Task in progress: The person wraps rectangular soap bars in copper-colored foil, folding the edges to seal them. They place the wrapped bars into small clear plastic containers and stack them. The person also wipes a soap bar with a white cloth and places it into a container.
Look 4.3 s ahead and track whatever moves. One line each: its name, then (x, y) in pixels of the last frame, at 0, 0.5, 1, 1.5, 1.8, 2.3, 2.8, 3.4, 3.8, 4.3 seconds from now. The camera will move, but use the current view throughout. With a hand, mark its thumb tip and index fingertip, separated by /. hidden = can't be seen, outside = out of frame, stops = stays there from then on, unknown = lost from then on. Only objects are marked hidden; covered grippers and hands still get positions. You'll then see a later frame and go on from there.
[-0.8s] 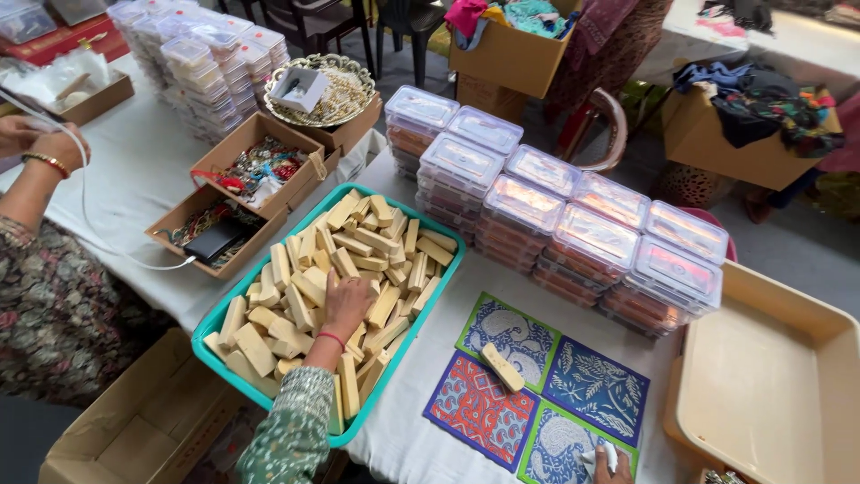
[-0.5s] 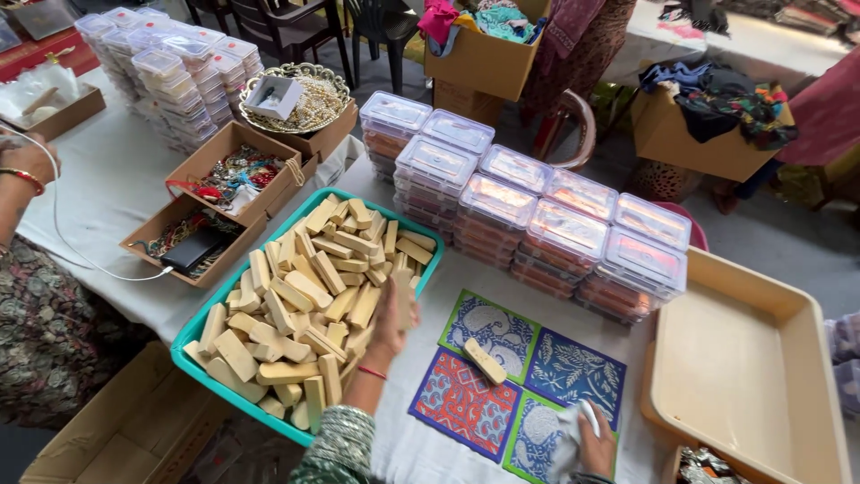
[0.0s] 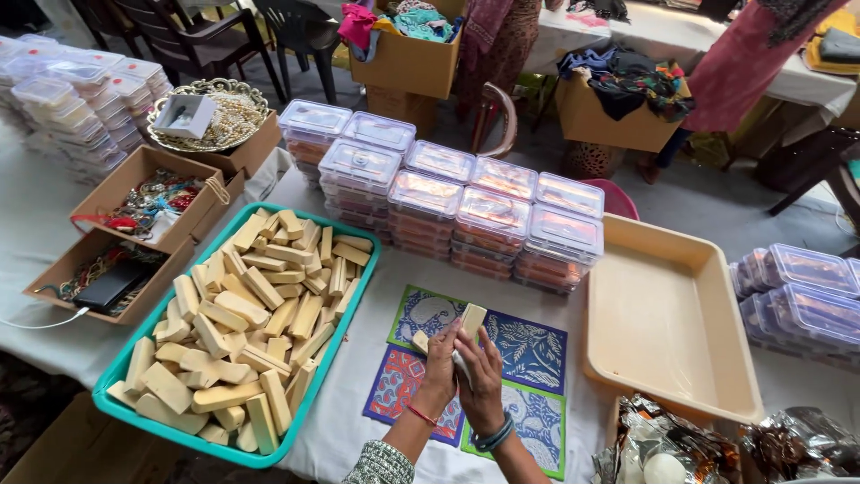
cream rectangular soap bar: (469, 327) (494, 329) (520, 327) (500, 321) (501, 349) (504, 360) (511, 341) (523, 322) (511, 346) (518, 350)
white wiping cloth: (461, 366) (514, 339) (512, 340) (510, 342) (512, 335) (521, 340) (530, 365) (516, 342) (529, 332) (512, 352)
left hand: (455, 323)/(469, 322) (464, 321)/(490, 316) (489, 326)/(511, 321) (482, 308)/(507, 306) (489, 317)/(514, 322) (498, 329)/(514, 328) (509, 328)/(512, 315) (489, 314)/(520, 315) (504, 334)/(513, 322) (510, 367)/(488, 315)
right hand: (457, 362)/(457, 338) (482, 361)/(484, 337) (498, 341)/(502, 317) (496, 343)/(506, 316) (504, 332)/(508, 308) (520, 348)/(523, 323) (531, 372)/(533, 349) (521, 334)/(522, 320) (540, 330)/(539, 318) (512, 365)/(510, 347)

